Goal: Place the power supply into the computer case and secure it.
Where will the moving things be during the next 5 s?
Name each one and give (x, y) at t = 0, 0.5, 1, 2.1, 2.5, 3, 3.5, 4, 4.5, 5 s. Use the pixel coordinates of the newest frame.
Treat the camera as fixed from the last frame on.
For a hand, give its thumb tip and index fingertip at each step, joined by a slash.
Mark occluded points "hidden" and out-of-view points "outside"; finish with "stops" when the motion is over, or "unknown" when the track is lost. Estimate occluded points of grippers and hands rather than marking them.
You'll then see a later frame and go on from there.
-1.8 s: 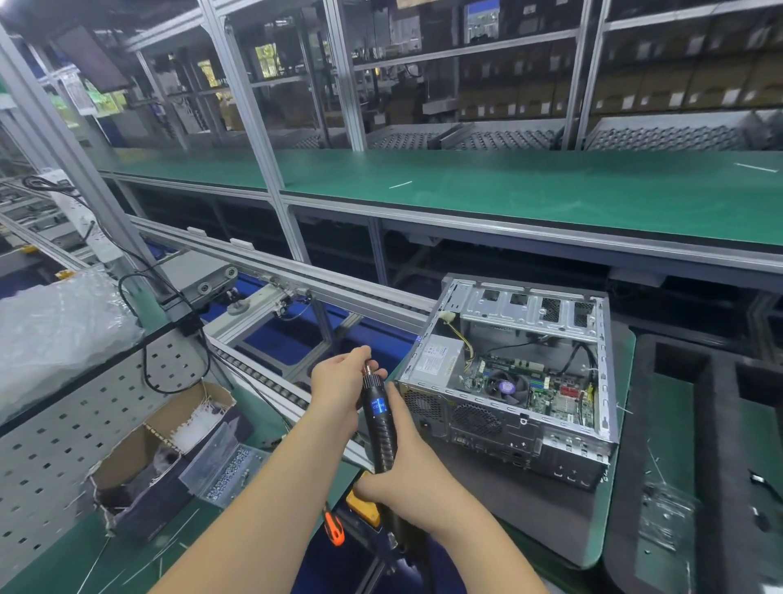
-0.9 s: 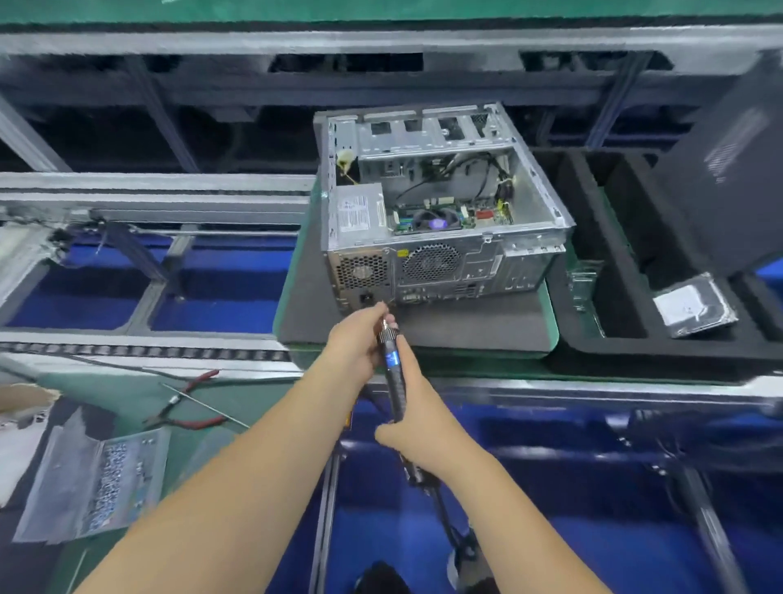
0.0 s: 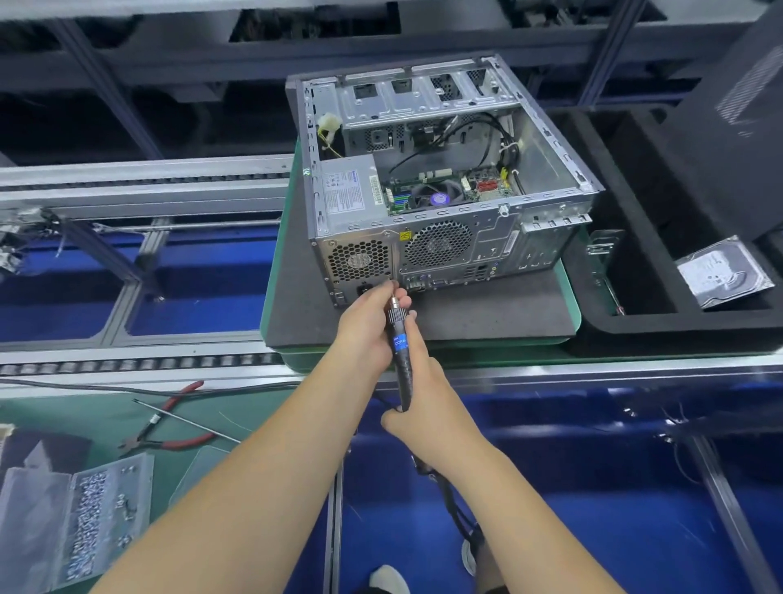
black electric screwdriver: (405, 382) (406, 399) (403, 399) (402, 388) (401, 385) (404, 382) (402, 382) (404, 379) (406, 375) (490, 383)
left hand: (396, 286)/(404, 289) (391, 302)/(391, 302) (381, 312)/(389, 317) (383, 303)/(389, 299) (381, 304)/(388, 300) (359, 208)/(366, 187) (378, 220)/(345, 174) (378, 219)/(346, 174) (378, 219)/(346, 172) (382, 218)/(346, 206)
right hand: (388, 410)/(412, 310) (382, 426)/(414, 323) (377, 429)/(414, 328) (379, 411)/(414, 318) (382, 411)/(413, 317) (382, 412)/(414, 315) (384, 410)/(412, 314) (394, 408)/(412, 312) (402, 414)/(408, 315) (473, 421)/(490, 313)

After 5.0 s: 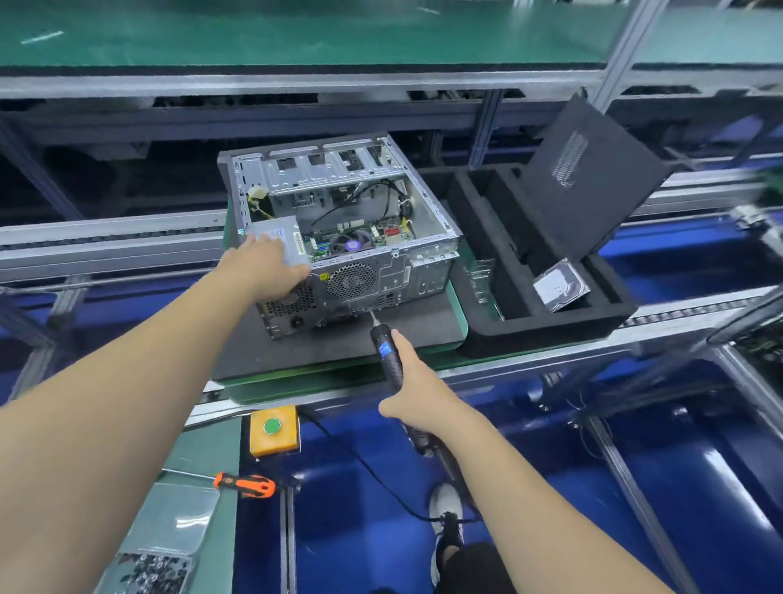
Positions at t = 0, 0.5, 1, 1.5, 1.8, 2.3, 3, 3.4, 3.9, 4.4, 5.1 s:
black electric screwdriver: (396, 380) (491, 308) (510, 277) (518, 271) (519, 265) (505, 221) (389, 302) (307, 380) (298, 328) (288, 336) (280, 411)
left hand: (305, 265)/(276, 257) (456, 283)/(459, 284) (458, 276)/(453, 276) (448, 279)/(445, 277) (454, 273)/(452, 261) (440, 161)/(446, 160) (273, 226)/(289, 238) (170, 291)/(189, 309) (187, 250)/(198, 265) (206, 268)/(209, 278) (256, 340)/(256, 345)
right hand: (385, 409)/(393, 329) (475, 314)/(490, 274) (504, 285)/(496, 259) (514, 280)/(504, 253) (515, 272)/(505, 248) (498, 229)/(484, 197) (379, 327)/(356, 270) (302, 410)/(259, 354) (291, 358)/(257, 309) (283, 362)/(253, 313) (267, 448)/(260, 345)

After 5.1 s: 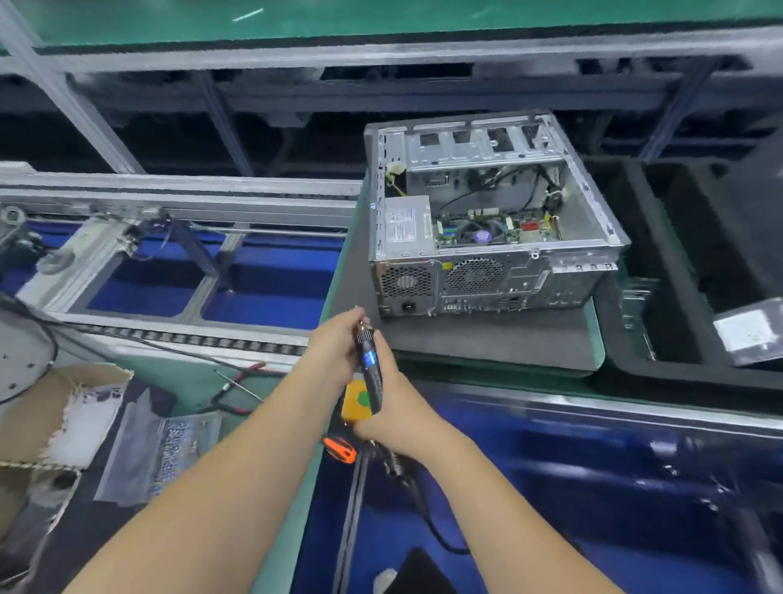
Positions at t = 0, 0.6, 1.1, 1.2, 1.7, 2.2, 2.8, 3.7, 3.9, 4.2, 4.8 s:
black electric screwdriver: (376, 392) (387, 398) (384, 392) (383, 392) (383, 388) (387, 388) (388, 385) (397, 387) (410, 365) (437, 306) (528, 286)
left hand: (366, 314)/(365, 319) (394, 321)/(394, 323) (394, 315)/(399, 319) (395, 315)/(400, 320) (392, 316)/(396, 320) (366, 320)/(374, 314) (396, 251)/(400, 227) (394, 253)/(399, 229) (386, 254)/(386, 231) (427, 226)/(432, 250) (500, 205)/(492, 212)
right hand: (356, 424)/(370, 321) (368, 423)/(396, 330) (363, 414)/(400, 326) (362, 414)/(400, 326) (364, 416)/(398, 329) (364, 415)/(400, 330) (374, 411)/(399, 328) (374, 401)/(399, 329) (385, 379)/(403, 308) (424, 322)/(425, 256) (515, 225)/(503, 223)

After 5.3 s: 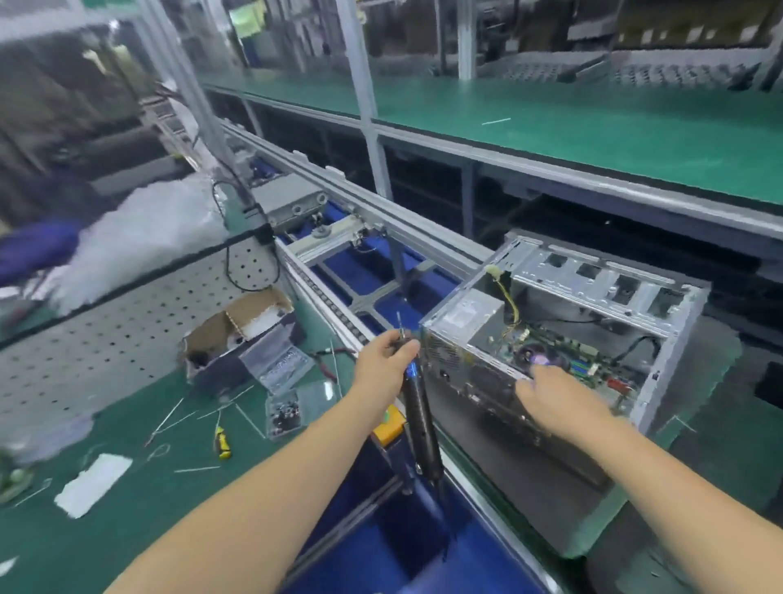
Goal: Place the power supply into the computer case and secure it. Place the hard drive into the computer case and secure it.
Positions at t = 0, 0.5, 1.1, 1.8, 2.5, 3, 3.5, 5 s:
black electric screwdriver: (418, 410) (257, 432) (243, 447) hidden hidden hidden hidden hidden
hard drive: outside outside outside outside outside outside outside (635, 272)
left hand: (415, 345)/(413, 340) (246, 378)/(241, 382) (241, 405)/(236, 410) (595, 318)/(616, 323) outside outside outside (576, 265)/(589, 276)
right hand: (521, 377)/(533, 384) (344, 367)/(351, 359) (259, 396)/(265, 395) (600, 343)/(604, 340) outside outside outside (641, 298)/(644, 284)

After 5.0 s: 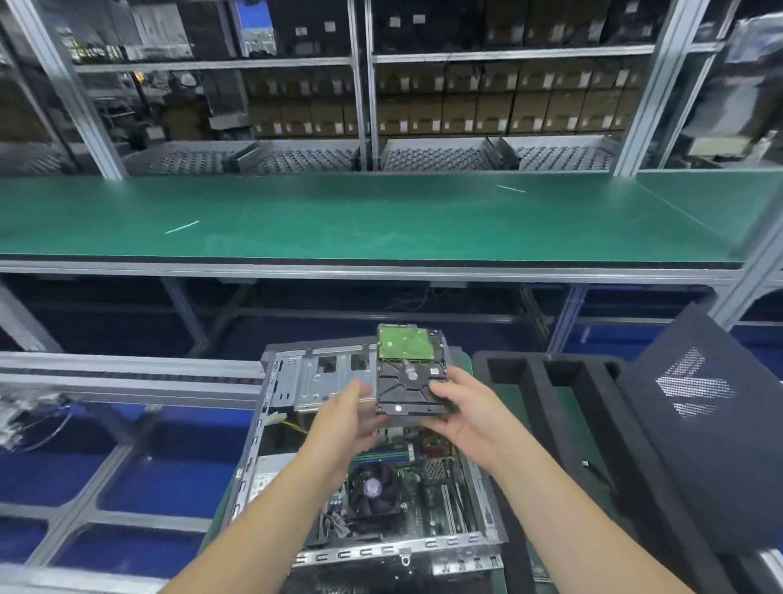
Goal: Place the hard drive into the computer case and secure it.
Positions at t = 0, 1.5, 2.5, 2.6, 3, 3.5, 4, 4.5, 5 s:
hard drive: (411, 369) (420, 453) (423, 416) (422, 418) (414, 409) (413, 406) (417, 406) stops
left hand: (360, 385)/(374, 386) (405, 450)/(415, 461) (414, 413)/(420, 416) (412, 414)/(418, 418) (411, 437)/(393, 398) (405, 417)/(383, 366) (409, 416)/(384, 365) (408, 415)/(383, 365) (410, 409)/(381, 365)
right hand: (427, 389)/(419, 372) (457, 448)/(464, 470) (430, 448)/(441, 406) (431, 445)/(442, 402) (429, 417)/(437, 379) (429, 411)/(445, 363) (442, 418)/(466, 367) (446, 421)/(455, 389) (435, 414)/(456, 383)

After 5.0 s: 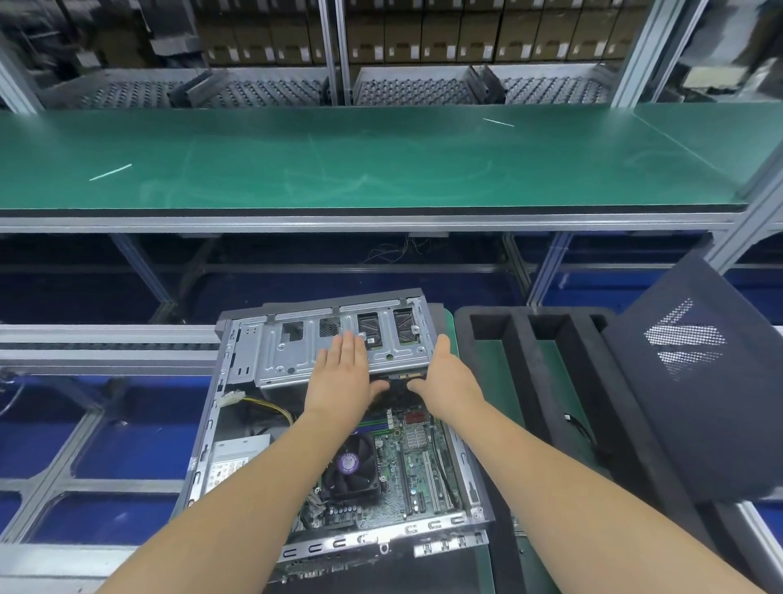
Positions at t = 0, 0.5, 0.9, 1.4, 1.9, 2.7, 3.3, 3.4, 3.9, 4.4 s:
left hand: (386, 377)/(354, 331) (386, 384)/(356, 331) (379, 373)/(359, 336) (175, 511)/(174, 483) outside outside outside outside outside outside
right hand: (414, 382)/(437, 347) (411, 383)/(437, 348) (400, 378)/(430, 325) (197, 490)/(197, 473) outside outside outside outside outside outside

